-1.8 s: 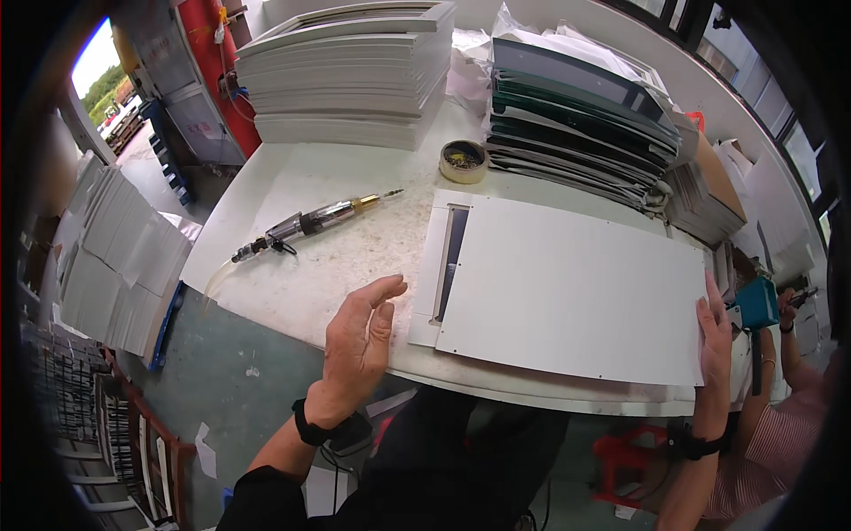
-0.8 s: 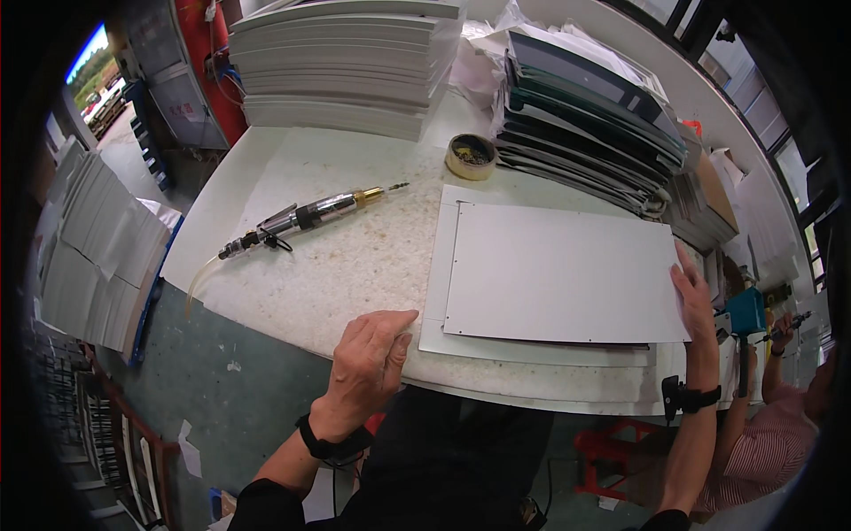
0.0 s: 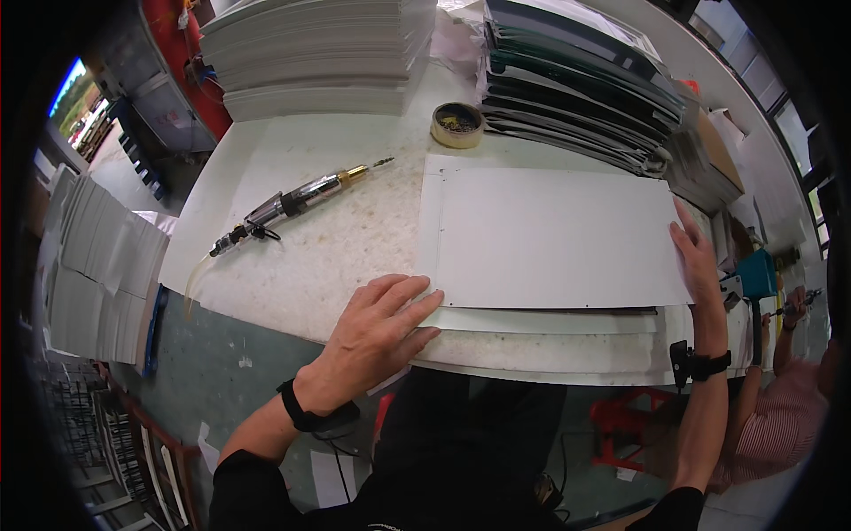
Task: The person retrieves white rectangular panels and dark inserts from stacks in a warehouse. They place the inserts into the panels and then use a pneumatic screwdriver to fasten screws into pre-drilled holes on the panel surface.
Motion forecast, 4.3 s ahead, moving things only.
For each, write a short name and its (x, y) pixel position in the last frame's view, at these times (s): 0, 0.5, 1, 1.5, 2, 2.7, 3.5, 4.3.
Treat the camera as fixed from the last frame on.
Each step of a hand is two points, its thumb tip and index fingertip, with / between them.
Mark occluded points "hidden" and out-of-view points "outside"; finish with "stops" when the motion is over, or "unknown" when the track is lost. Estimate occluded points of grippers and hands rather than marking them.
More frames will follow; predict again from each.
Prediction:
white backing panel with holes: (561, 240) (543, 253) (531, 252) (526, 251) (543, 251) (528, 300) (512, 322) (502, 313)
white rectangular frame: (549, 248) (549, 248) (549, 248) (530, 256) (546, 256) (524, 305) (511, 326) (502, 318)
left hand: (422, 333)/(435, 295) (378, 330)/(394, 302) (374, 331)/(387, 306) (386, 329)/(399, 295) (383, 331)/(402, 298) (331, 370)/(336, 357) (396, 385)/(400, 363) (372, 378)/(392, 361)
right hand: (671, 225)/(668, 204) (622, 244)/(631, 220) (606, 250)/(619, 224) (613, 251)/(628, 226) (615, 268)/(636, 243) (620, 393)/(624, 393) (541, 387)/(524, 372) (547, 383)/(534, 371)

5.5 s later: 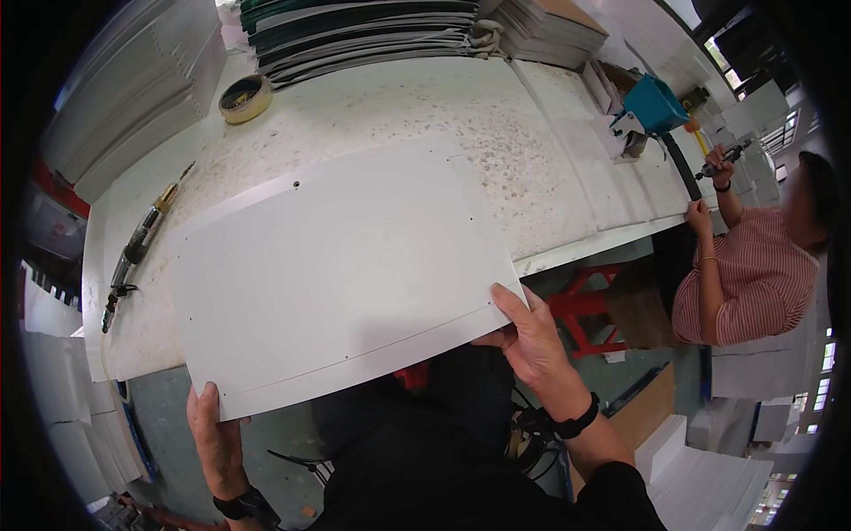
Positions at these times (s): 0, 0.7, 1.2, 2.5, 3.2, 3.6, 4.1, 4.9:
white backing panel with holes: (332, 272) (329, 296) (335, 309) (342, 290) (330, 308) (332, 310) (318, 324) (310, 320)
white rectangular frame: (332, 276) (331, 299) (336, 310) (345, 294) (334, 308) (336, 311) (323, 325) (309, 318)
left hand: (204, 380)/(216, 367) (282, 374)/(291, 357) (252, 361)/(264, 350) (334, 438)/(327, 409) (233, 401)/(237, 376) (213, 385)/(220, 362) (312, 453)/(312, 429) (215, 439)/(215, 414)
right hand: (500, 285)/(481, 282) (476, 337)/(452, 328) (481, 312)/(456, 315) (487, 356)/(472, 342) (409, 395)/(398, 380) (401, 348)/(394, 345) (388, 353)/(384, 354) (437, 322)/(414, 315)

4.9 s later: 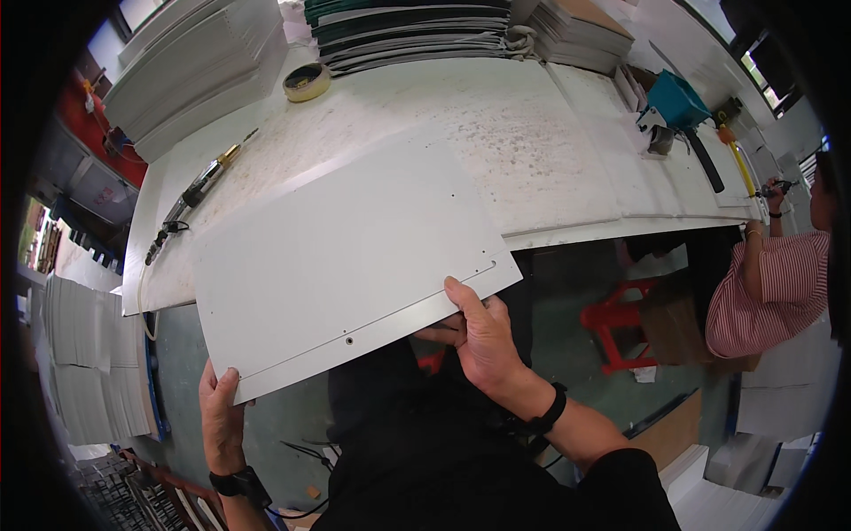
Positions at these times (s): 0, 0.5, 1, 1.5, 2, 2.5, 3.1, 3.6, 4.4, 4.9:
white backing panel with holes: (343, 259) (342, 239) (363, 165) (374, 157) (382, 138) (387, 137) (387, 148) (382, 156) (365, 160) (356, 159)
white rectangular frame: (343, 264) (341, 246) (364, 177) (369, 173) stops
left hand: (230, 368)/(236, 351) (220, 348)/(215, 325) (250, 271)/(229, 224) (273, 283)/(235, 216) (440, 139)/(433, 85) (448, 138)/(445, 92) (450, 134)/(445, 93) (451, 137)/(447, 94) (299, 198)/(282, 143) (299, 193)/(281, 141)
right hand: (457, 274)/(439, 274) (486, 268)/(485, 274) (506, 220)/(511, 171) (508, 206)/(519, 155) (487, 198)/(491, 134) (481, 208)/(485, 149) (505, 183)/(486, 142) (499, 183)/(471, 135) (510, 186)/(478, 133) (470, 187)/(440, 125)

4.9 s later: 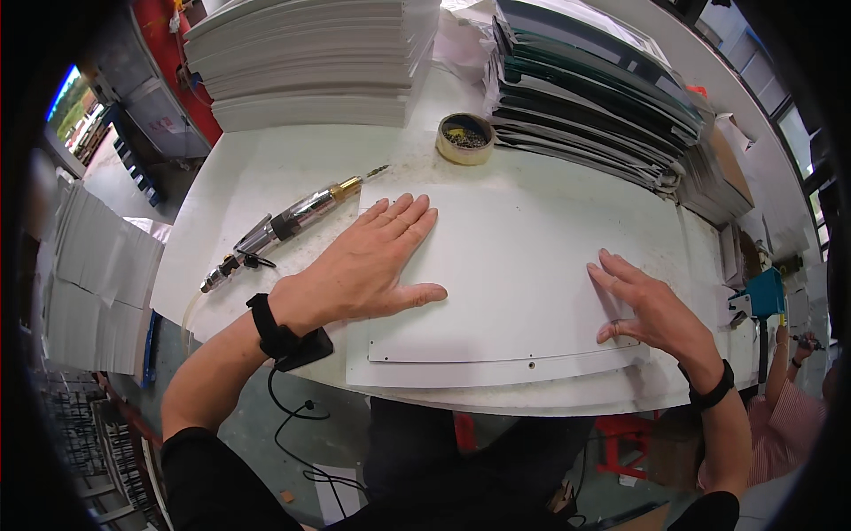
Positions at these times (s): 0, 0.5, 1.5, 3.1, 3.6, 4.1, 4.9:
pneumatic screwdriver: (286, 226) (286, 226) (286, 226) (286, 226) (286, 226) (289, 225) (272, 214)
left hand: (438, 292)/(427, 209) (437, 296)/(428, 210) (393, 350)/(395, 274) (387, 388)/(382, 351) (387, 386)/(380, 354) (391, 386)/(391, 348) (398, 376)/(410, 320)
right hand: (601, 346)/(596, 267) (548, 354)/(552, 256) (522, 359)/(507, 250) (442, 314)/(420, 209) (397, 263)/(384, 198) (312, 231)/(268, 210) (294, 217)/(265, 196)

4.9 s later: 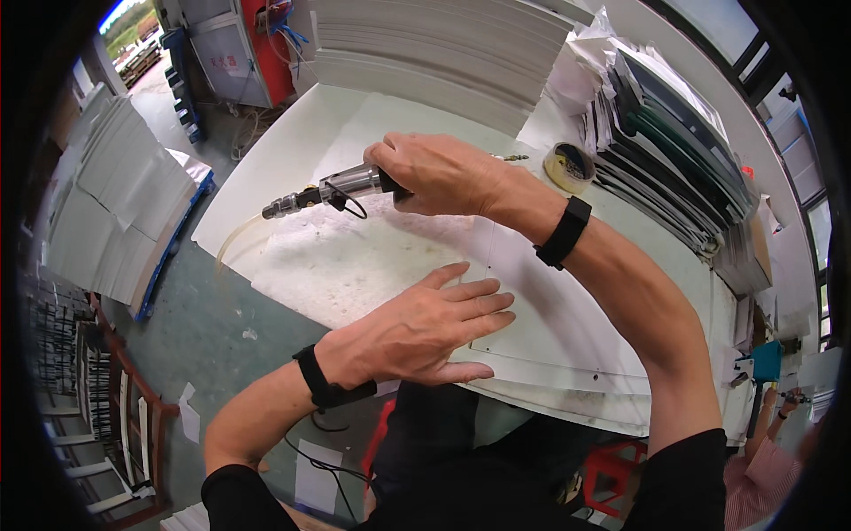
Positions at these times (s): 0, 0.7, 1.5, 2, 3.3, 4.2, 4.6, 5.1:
pneumatic screwdriver: (386, 179) (768, 214) (765, 272) (764, 259) (725, 314) (686, 308) (663, 311) (648, 309)
translucent air hose: (229, 242) hidden hidden hidden (612, 253) (199, 327) (172, 336) (170, 338)
handful of small screws: hidden hidden hidden (573, 164) (590, 251) stops
small screw: hidden hidden hidden hidden (511, 341) (499, 346) (487, 344) (488, 343)
left hand: (486, 367)/(510, 316) (465, 249)/(478, 225) (558, 167)/(566, 166) (565, 163)/(566, 163) (506, 345)/(500, 338) (487, 349)/(498, 338) (467, 351)/(486, 337) (474, 351)/(486, 336)
right hand: (404, 189)/(378, 159) (793, 161)/(770, 133) (771, 238)/(765, 225) (763, 225)/(757, 208) (772, 251)/(747, 245) (689, 246)/(657, 235) (615, 259)/(595, 262) (603, 252)/(583, 269)

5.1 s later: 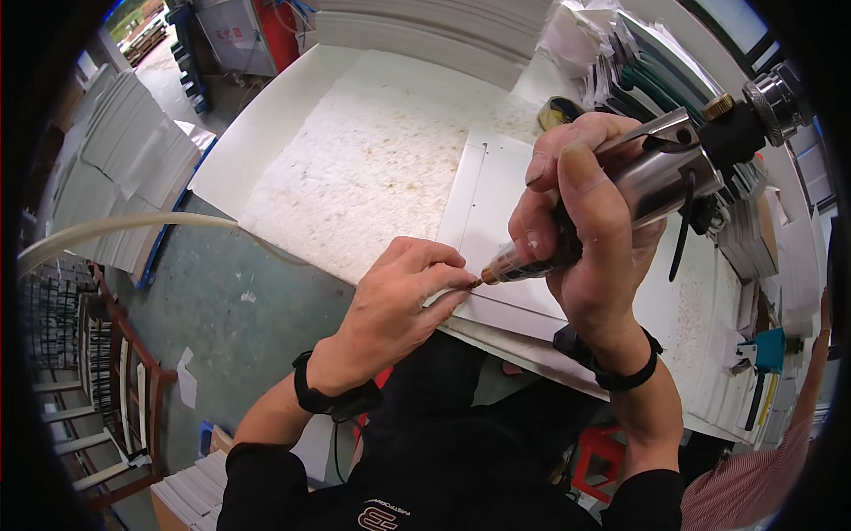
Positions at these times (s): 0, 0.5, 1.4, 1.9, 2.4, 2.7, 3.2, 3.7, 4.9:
pneumatic screwdriver: (625, 199) (619, 199) (621, 196) (636, 218) (635, 213) (637, 214) (620, 213) (596, 203) (641, 226)
translucent air hose: (133, 220) (129, 239) (76, 137) (436, 12) (439, 52) (265, 14) (171, 53) (198, 83) (207, 52)
small screw: (469, 285) (472, 294) (462, 301) (455, 286) (446, 273) (444, 274) (428, 273) (424, 269) (452, 282)
left hand: (454, 294)/(468, 278) (446, 313)/(460, 284) (131, 136)/(132, 140) (420, 35)/(420, 11) (420, 84)/(395, 66) (416, 114)/(393, 105) (492, 179)/(488, 155) (492, 199)/(489, 169) (489, 210)/(491, 166)
right hand: (568, 142)/(553, 173) (546, 152)/(533, 167) (539, 170)/(544, 165) (587, 182)/(598, 170) (592, 186)/(604, 172) (587, 182)/(597, 170) (567, 198)/(588, 170) (555, 180)/(576, 156) (629, 193)/(614, 165)

